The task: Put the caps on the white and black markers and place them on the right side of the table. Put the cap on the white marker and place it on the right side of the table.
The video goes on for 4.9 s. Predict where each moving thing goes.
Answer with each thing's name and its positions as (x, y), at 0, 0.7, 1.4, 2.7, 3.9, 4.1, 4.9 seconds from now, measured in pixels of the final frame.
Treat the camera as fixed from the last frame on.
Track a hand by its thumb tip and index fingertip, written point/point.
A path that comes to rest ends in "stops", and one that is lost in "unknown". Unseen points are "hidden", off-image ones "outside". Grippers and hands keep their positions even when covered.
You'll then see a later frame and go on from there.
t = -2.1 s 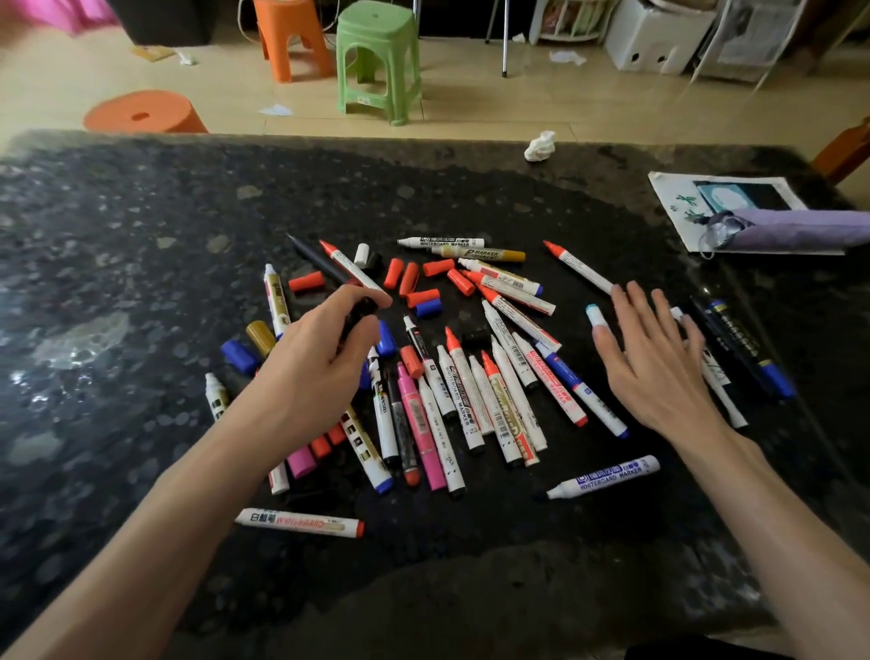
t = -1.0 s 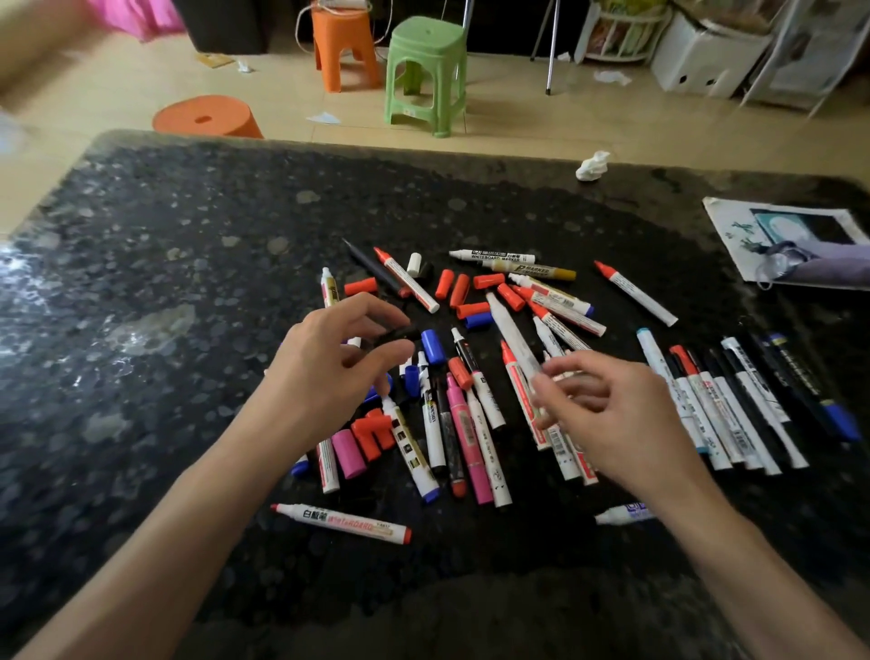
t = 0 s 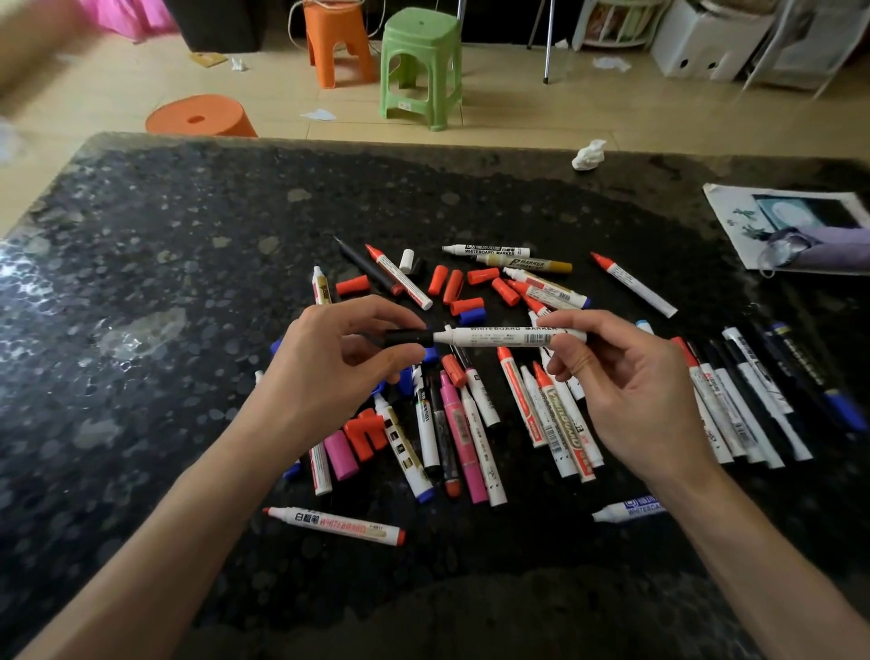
white marker with black print: (510, 336) (517, 354) (556, 390) (535, 400) (531, 365) (559, 356) (504, 332)
bunch of black marker caps: (405, 337) (428, 349) (508, 366) hidden (403, 372) (395, 372) (394, 336)
left hand: (420, 351)/(423, 328) (432, 357)/(449, 330) (522, 382)/(533, 356) (409, 343)/(427, 319) (404, 371)/(406, 382) (405, 383)/(410, 366) (431, 342)/(438, 323)
right hand: (555, 342)/(539, 322) (543, 365)/(527, 340) (541, 393)/(539, 379) (500, 394)/(502, 395) (538, 378)/(532, 363) (538, 367)/(542, 349) (455, 339)/(449, 328)

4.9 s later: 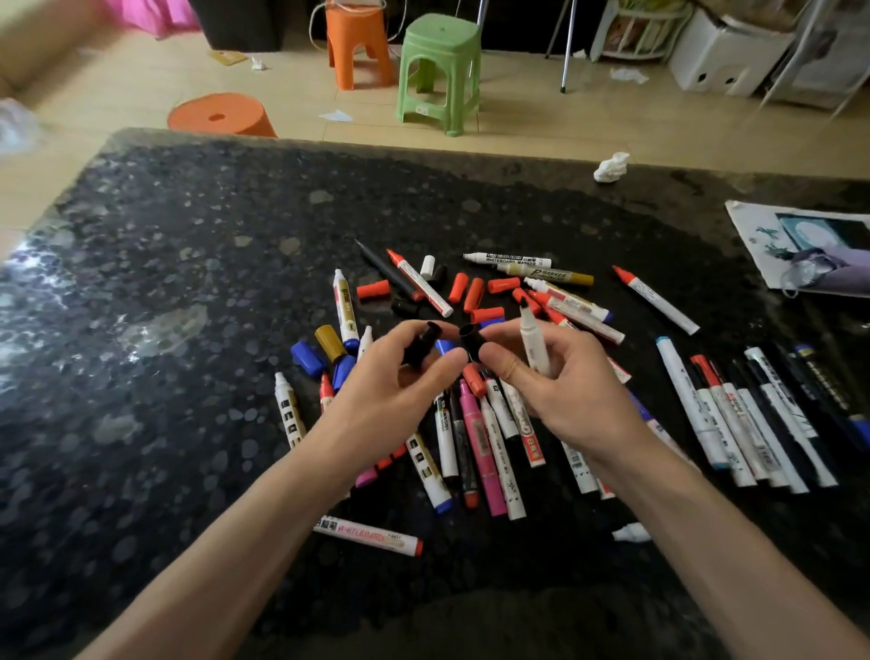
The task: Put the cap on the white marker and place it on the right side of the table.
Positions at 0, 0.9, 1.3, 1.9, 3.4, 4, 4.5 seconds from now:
white marker with black print: (536, 346) (509, 339) (504, 363) (485, 369) hidden hidden hidden
bunch of black marker caps: (421, 344) (408, 349) (413, 359) (403, 360) (312, 348) (332, 370) (362, 369)
left hand: (459, 352)/(465, 333) (433, 351)/(447, 346) (449, 364)/(460, 354) (432, 361)/(444, 356) (333, 346)/(353, 338) (365, 369)/(371, 371) (398, 376)/(404, 372)
right hand: (482, 350)/(476, 339) (521, 346)/(498, 313) (508, 371)/(492, 335) (487, 371)/(475, 351) (403, 406)/(411, 381) (429, 376)/(424, 346) (440, 379)/(425, 349)

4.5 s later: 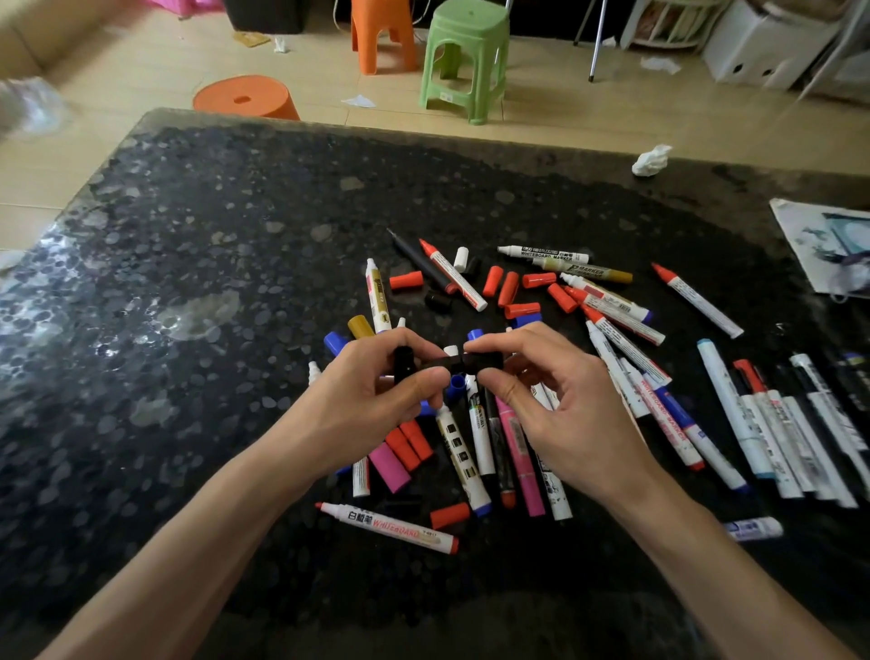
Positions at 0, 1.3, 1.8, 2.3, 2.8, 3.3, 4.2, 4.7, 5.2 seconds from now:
white marker with black print: hidden hidden (534, 356) (500, 370) (494, 376) (556, 368) (739, 384) (726, 375) (725, 403)
bunch of black marker caps: (405, 363) (453, 362) (400, 359) (416, 369) (408, 377) (419, 351) (513, 343) (422, 307) (341, 303)
black marker cap: hidden (587, 358) (535, 362) (462, 368) (455, 372) (522, 356) (659, 352) (711, 351) (703, 350)
left hand: (442, 371)/(447, 368) (476, 353)/(494, 368) (437, 352)/(449, 351) (456, 369)/(468, 363) (449, 377)/(464, 368) (462, 341)/(479, 338) (540, 341)/(551, 325) (439, 299)/(463, 295) (365, 294)/(384, 293)
right hand: (484, 376)/(470, 344) (556, 351)/(573, 350) (510, 356)/(495, 343) (500, 379)/(485, 345) (491, 381)/(486, 357) (533, 377)/(515, 361) (711, 367)/(725, 364) (688, 369)/(704, 336) (484, 318)/(491, 294)

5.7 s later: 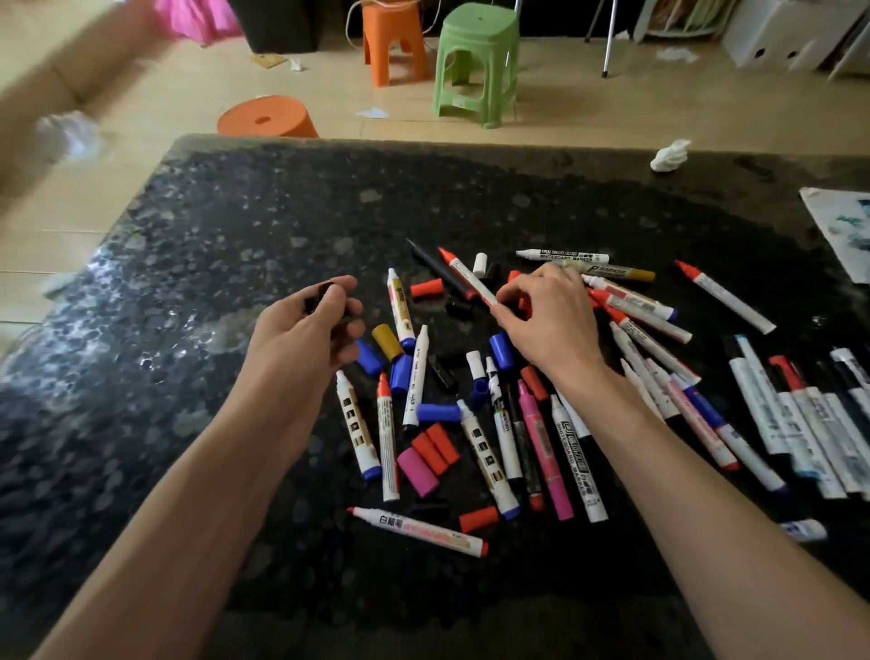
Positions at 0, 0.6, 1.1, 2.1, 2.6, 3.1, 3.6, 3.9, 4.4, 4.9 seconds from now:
white marker with black print: (416, 378) (416, 378) (417, 332) (529, 352) (527, 363) (591, 334) (563, 368) (569, 363) (583, 346) (572, 349)
bunch of black marker caps: (321, 299) (324, 301) (341, 303) (409, 353) (428, 366) (379, 361) (382, 351) (415, 349) hidden hidden
left hand: (337, 291)/(359, 288) (343, 302)/(359, 291) (349, 297)/(370, 300) (448, 352)/(453, 346) (466, 367)/(470, 359) (407, 345)/(406, 384) (399, 330)/(402, 329) (438, 344)/(443, 342) (464, 343)/(454, 326) (462, 362)/(444, 362)
right hand: (494, 303)/(501, 294) (417, 356)/(433, 355) (407, 349)/(437, 362) (541, 348)/(522, 340) (553, 358)/(532, 337) (601, 342)/(590, 319) (561, 374)/(568, 356) (563, 370)/(570, 353) (572, 357)/(579, 343) (566, 358)/(557, 339)

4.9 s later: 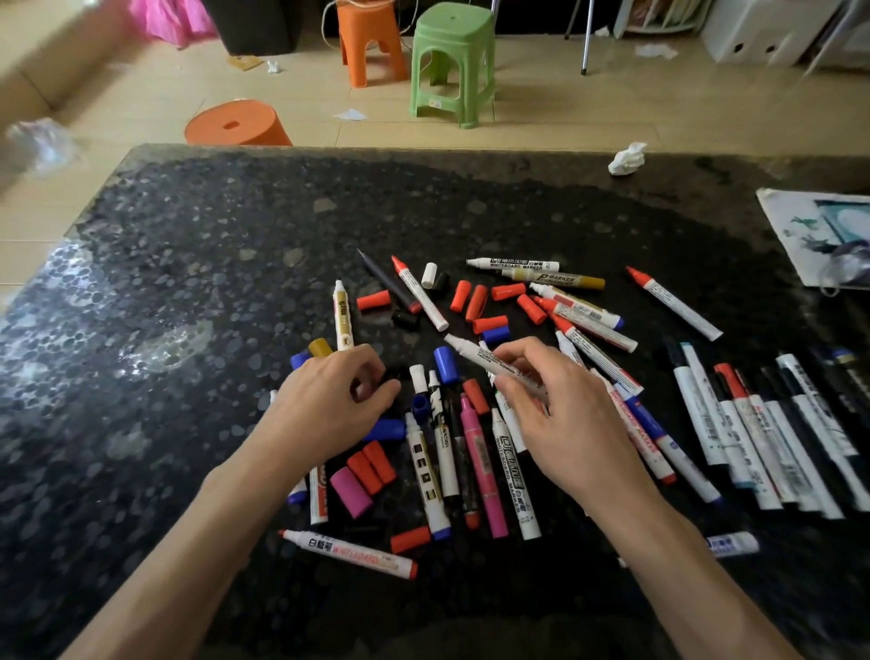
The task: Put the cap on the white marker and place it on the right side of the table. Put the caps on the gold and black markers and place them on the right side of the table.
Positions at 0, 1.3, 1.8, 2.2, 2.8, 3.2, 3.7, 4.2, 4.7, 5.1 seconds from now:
white marker with black print: (498, 366) (461, 367) (468, 373) (528, 353) (688, 394) (679, 408) (699, 431) stops
gold marker: (555, 278) (555, 278) (555, 278) (555, 278) (555, 278) (555, 278) (555, 278) (555, 278) (536, 275) (503, 290)
bunch of black marker caps: hidden hidden (365, 389) (398, 391) (360, 363) (356, 360) (351, 360) (358, 376) (333, 369) (318, 402)
left hand: (399, 378)/(383, 378) (406, 368)/(419, 357) (410, 383)/(417, 355) (401, 377)/(426, 353) (357, 321)/(397, 337) (358, 321)/(393, 329) (350, 319)/(387, 331) (375, 339)/(394, 327) (358, 326)/(377, 325) (393, 336)/(410, 343)
right hand: (498, 374)/(491, 354) (502, 374)/(473, 339) (480, 382)/(465, 360) (532, 357)/(526, 338) (689, 410)/(708, 397) (672, 400)/(692, 407) (682, 420)/(709, 409) (540, 314)/(545, 293) (553, 275)/(553, 260) (514, 298)/(507, 280)

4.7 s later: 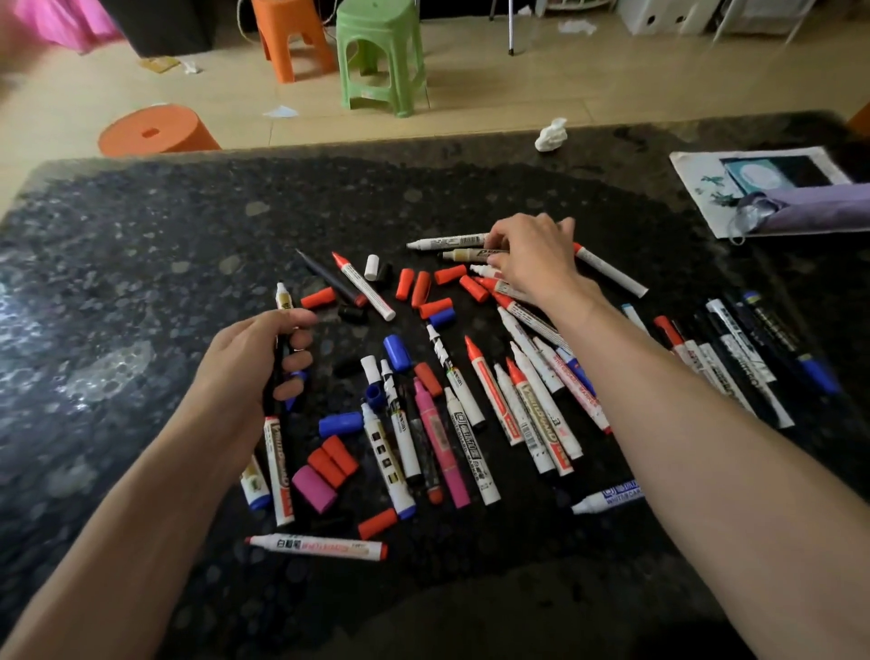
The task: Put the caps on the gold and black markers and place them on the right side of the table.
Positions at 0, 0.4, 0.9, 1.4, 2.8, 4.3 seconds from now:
gold marker: (476, 254) (441, 272) (453, 415) (468, 436) (494, 383) (470, 381)
gold marker cap: (269, 355) (269, 355) (269, 355) (269, 355) (287, 384) (396, 390)
bunch of black marker caps: (279, 370) (265, 404) (243, 457) hidden hidden (342, 394)
left hand: (299, 325)/(318, 321) (335, 330)/(354, 334) (305, 455)/(314, 452) (227, 424)/(216, 416) (298, 402)/(313, 381) (380, 372)/(388, 384)
right hand: (491, 253)/(490, 239) (452, 279)/(443, 262) (457, 422)/(446, 387) (472, 438)/(460, 412) (488, 388)/(480, 371) (491, 385)/(467, 354)

